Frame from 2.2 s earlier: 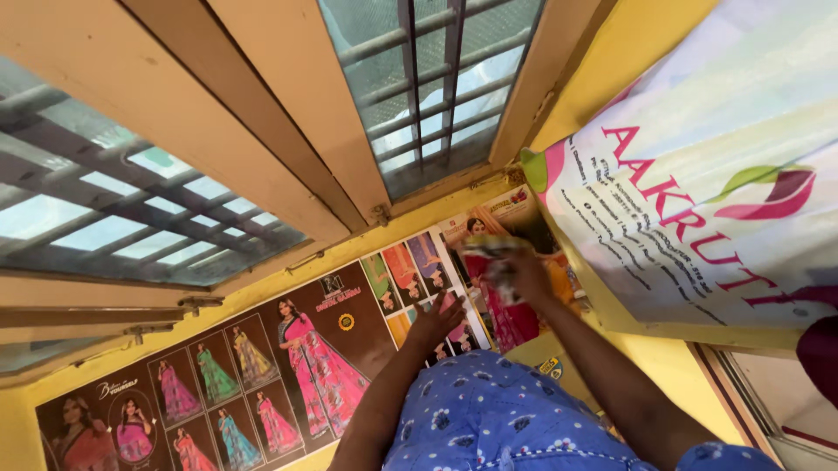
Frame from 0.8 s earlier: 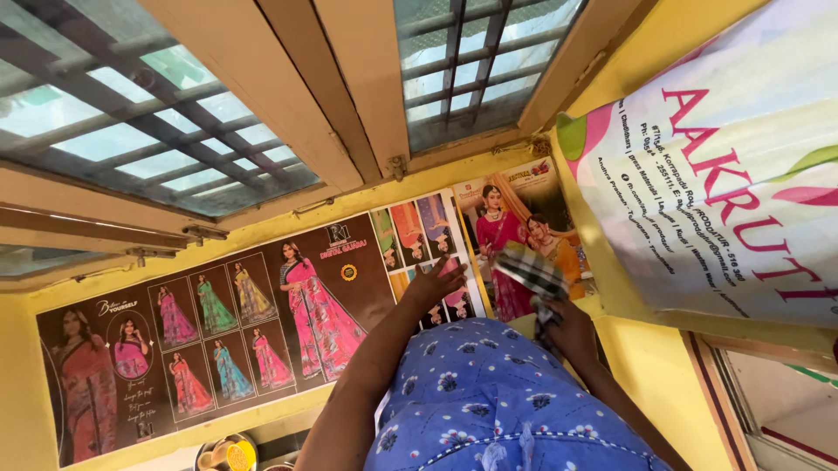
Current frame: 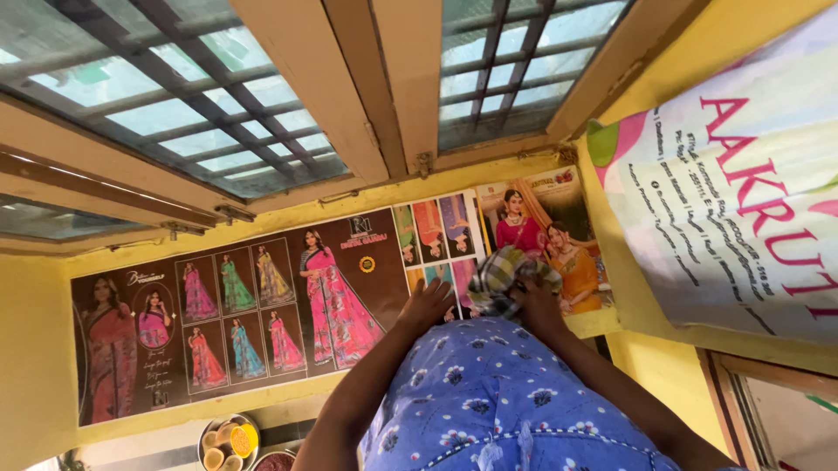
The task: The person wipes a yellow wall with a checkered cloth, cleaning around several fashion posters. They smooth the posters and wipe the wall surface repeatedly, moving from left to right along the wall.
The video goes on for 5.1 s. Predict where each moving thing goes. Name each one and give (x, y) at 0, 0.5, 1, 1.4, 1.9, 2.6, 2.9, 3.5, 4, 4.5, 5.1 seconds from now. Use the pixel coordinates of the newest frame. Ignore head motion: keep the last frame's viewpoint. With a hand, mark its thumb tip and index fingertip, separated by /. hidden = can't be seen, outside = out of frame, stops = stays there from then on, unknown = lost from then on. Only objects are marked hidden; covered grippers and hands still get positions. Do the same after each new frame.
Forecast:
checkered cloth: (507, 277) (455, 244) (424, 244) (486, 284) (548, 305) (446, 301) (445, 305) (436, 315) stops
left hand: (444, 308)/(452, 296) (421, 340)/(426, 320) (423, 337)/(429, 318) (420, 335)/(430, 319) (415, 341)/(428, 317) (424, 331)/(426, 310) (414, 366)/(416, 338) (366, 392)/(370, 356) (328, 385)/(340, 361) (328, 369)/(346, 355) (342, 357)/(346, 344)
right hand: (513, 317)/(507, 294) (474, 242)/(472, 208) (436, 276)/(414, 262) (498, 324)/(486, 313) (570, 303)/(567, 293) (462, 343)/(449, 320) (472, 334)/(453, 315) (501, 301)/(495, 293) (530, 374)/(531, 371) (457, 392)/(455, 383) (457, 321)/(482, 304)

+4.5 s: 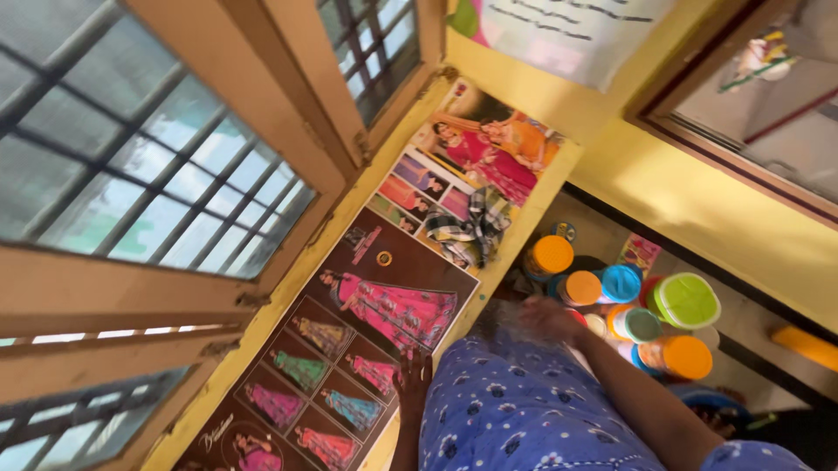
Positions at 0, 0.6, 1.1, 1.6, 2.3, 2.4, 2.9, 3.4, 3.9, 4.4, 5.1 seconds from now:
checkered cloth: (470, 226) (470, 226) (468, 238) (418, 273) (368, 330) (359, 325) (343, 268) (379, 212) (442, 129) (391, 333) (498, 155)
white-bordered poster with six saree photos: (429, 209) (429, 209) (429, 209) (429, 209) (429, 209) (429, 209) (429, 209) (429, 209) (429, 209) (429, 209) (502, 173)
left hand: (420, 364)/(427, 340) (424, 353)/(419, 340) (428, 364)/(418, 340) (423, 385)/(395, 361) (423, 375)/(400, 353) (424, 374)/(401, 352) (415, 368)/(399, 351) (414, 369)/(400, 352) (411, 374)/(393, 353) (401, 372)/(390, 361) (411, 383)/(385, 354)
right hand: (534, 300)/(526, 298) (491, 244)/(500, 217) (488, 253)/(468, 226) (450, 289)/(436, 257) (412, 334)/(384, 340) (408, 321)/(373, 327) (385, 254)/(357, 257) (408, 195)/(387, 201) (450, 135)/(451, 122) (430, 339)/(419, 340) (505, 180)/(490, 161)

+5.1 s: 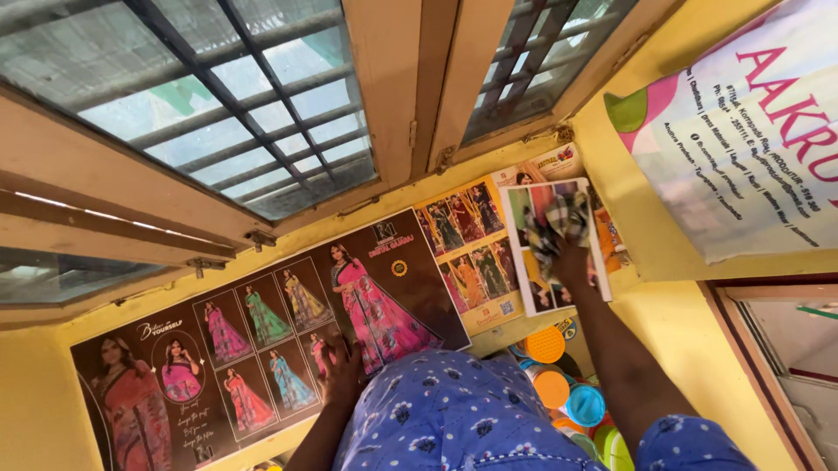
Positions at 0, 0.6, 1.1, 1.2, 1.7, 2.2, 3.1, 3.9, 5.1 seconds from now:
checkered cloth: (559, 226) (543, 211) (528, 237) (529, 237) (522, 239) (400, 306) (403, 305) (401, 303) (491, 318)
white-bordered poster with six saree photos: (555, 245) (545, 236) (566, 214) (566, 217) (566, 217) (566, 217) (565, 210) (546, 225) (546, 225)
left hand: (367, 383)/(358, 344) (365, 371)/(360, 344) (357, 366)/(361, 338) (356, 367)/(361, 338) (369, 377)/(364, 343) (374, 378)/(365, 337) (358, 367)/(363, 337) (374, 378)/(370, 340) (368, 367)/(375, 337)
right hand: (552, 251)/(548, 227) (546, 240)/(549, 227) (542, 273)/(532, 250) (545, 267)/(532, 249) (539, 260)/(532, 240) (420, 344)/(413, 316) (506, 268)/(539, 245) (415, 349)/(394, 317) (506, 336)/(504, 326)

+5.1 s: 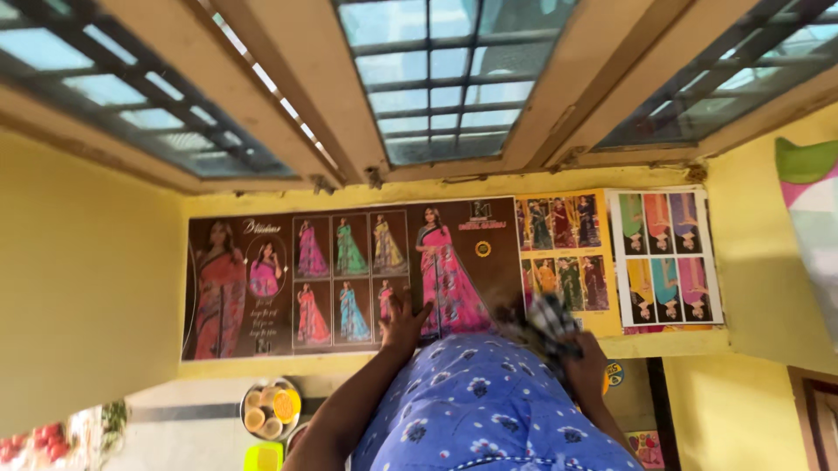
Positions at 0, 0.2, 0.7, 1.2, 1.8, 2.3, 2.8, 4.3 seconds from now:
checkered cloth: (551, 327) (488, 284) (471, 291) (470, 299) (467, 298) (484, 292) (484, 292) (453, 285)
left hand: (415, 327)/(431, 302) (413, 330)/(431, 302) (413, 331)/(432, 307) (410, 332)/(431, 306) (391, 325)/(401, 308) (402, 325)/(411, 300) (403, 327)/(414, 302) (383, 328)/(404, 291)
right hand: (562, 350)/(564, 340) (502, 321)/(501, 297) (476, 346)/(459, 316) (471, 341)/(467, 321) (484, 336)/(489, 313) (520, 441)/(522, 446) (559, 383)/(558, 378) (425, 324)/(434, 282)

